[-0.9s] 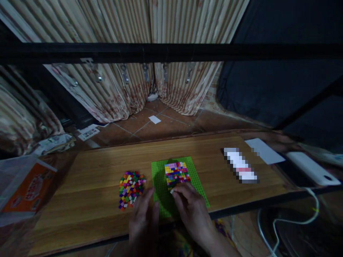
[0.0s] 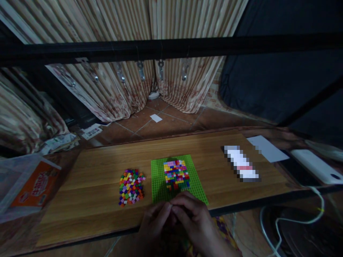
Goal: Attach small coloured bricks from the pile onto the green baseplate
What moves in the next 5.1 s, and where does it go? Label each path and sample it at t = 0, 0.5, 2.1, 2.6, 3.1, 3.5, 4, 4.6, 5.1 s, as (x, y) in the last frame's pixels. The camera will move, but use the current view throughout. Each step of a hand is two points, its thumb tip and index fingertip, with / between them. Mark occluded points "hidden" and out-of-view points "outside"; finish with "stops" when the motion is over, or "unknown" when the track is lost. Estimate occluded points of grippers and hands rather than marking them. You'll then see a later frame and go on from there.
small white brick: (171, 205) (188, 178) (184, 162) hidden hidden hidden hidden hidden hidden
small pink brick: (144, 178) (144, 178) (144, 178) (145, 182) (144, 182) (179, 174) (182, 164) stops
left hand: (171, 203)/(170, 221) (168, 199)/(171, 207) (165, 195)/(167, 183) (168, 199)/(171, 190) unknown
right hand: (175, 207)/(169, 212) (190, 180)/(187, 180) (185, 162)/(183, 159) (147, 182)/(144, 185) (145, 181)/(143, 185) (178, 176)/(177, 176) (183, 165)/(183, 164) (181, 164)/(182, 159) (181, 165)/(181, 161)

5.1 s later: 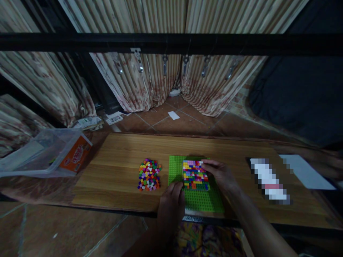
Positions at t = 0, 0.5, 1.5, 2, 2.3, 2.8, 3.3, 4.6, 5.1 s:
small orange brick: (160, 166) (160, 166) (177, 177) (191, 185) (195, 192) (208, 163) (204, 162) hidden hidden
small green brick: hidden hidden hidden hidden hidden hidden hidden (188, 185) (209, 170)
left hand: (181, 192)/(184, 184) (182, 194)/(186, 186) (177, 181)/(177, 189) (191, 186)/(193, 193) (196, 192)/(195, 203) (189, 186)/(186, 197) (185, 181)/(184, 192) (188, 186)/(189, 195) (191, 182)/(195, 188)
right hand: (201, 165)/(201, 162) (178, 168)/(173, 166) (178, 182)/(171, 179) (193, 189)/(191, 187) (199, 193)/(196, 198) (211, 162)/(208, 163) (205, 162)/(203, 163) (193, 188)/(188, 186) (211, 171)/(207, 172)

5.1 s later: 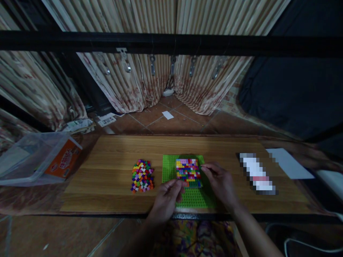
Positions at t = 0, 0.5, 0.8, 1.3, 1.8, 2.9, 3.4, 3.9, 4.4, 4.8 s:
small green brick: (201, 168) (198, 162) (198, 161) (197, 161) hidden hidden hidden hidden hidden hidden
small magenta brick: hidden hidden hidden hidden hidden (188, 169) (181, 165) stops
left hand: (183, 180)/(187, 187) (179, 180)/(182, 185) (180, 181)/(182, 184) (180, 181)/(182, 185) (141, 187)/(143, 181) (154, 178)/(144, 159) (155, 177)/(151, 162) (155, 177)/(152, 162) stops
right hand: (202, 169)/(200, 170) (199, 163)/(198, 164) (197, 162)/(197, 158) (196, 162)/(194, 162) (185, 166)/(182, 165) (189, 176)/(186, 170) (182, 165)/(180, 166) (181, 167)/(181, 166) (187, 167)/(180, 163) (184, 166)/(179, 165)

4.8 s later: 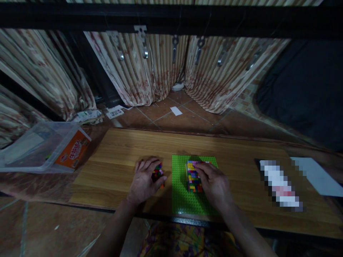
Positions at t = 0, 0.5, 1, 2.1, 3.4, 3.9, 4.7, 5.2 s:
small red brick: hidden hidden hidden hidden (156, 173) (201, 167) (195, 165) (198, 166)
left hand: (164, 177)/(162, 164) (165, 177)/(162, 164) (164, 177)/(162, 163) (150, 171)/(148, 154) (154, 174)/(156, 175) (153, 171)/(155, 172) stops
right hand: (198, 169)/(192, 167) (197, 169)/(192, 168) (196, 168)/(191, 167) (165, 166)/(158, 167) (160, 177)/(152, 174) (203, 170)/(199, 169) (196, 164)/(196, 166) (200, 166)/(197, 165)

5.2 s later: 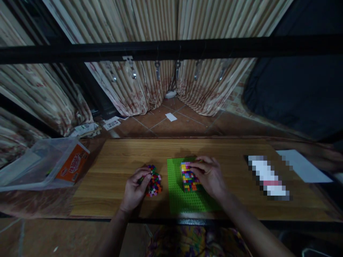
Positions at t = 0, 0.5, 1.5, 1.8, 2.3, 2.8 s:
small blue brick: (151, 174) (182, 173) (182, 168) (183, 168) hidden hidden
left hand: (151, 176)/(152, 176) (181, 175)/(182, 176) (181, 170)/(184, 172) (180, 171)/(184, 173) (172, 172)/(176, 174) (148, 169)/(151, 167)
right hand: (192, 166)/(190, 166) (207, 181)/(202, 179) (187, 170)/(182, 170) (188, 172)/(182, 170) (193, 175)/(184, 168) (196, 186)/(189, 180)

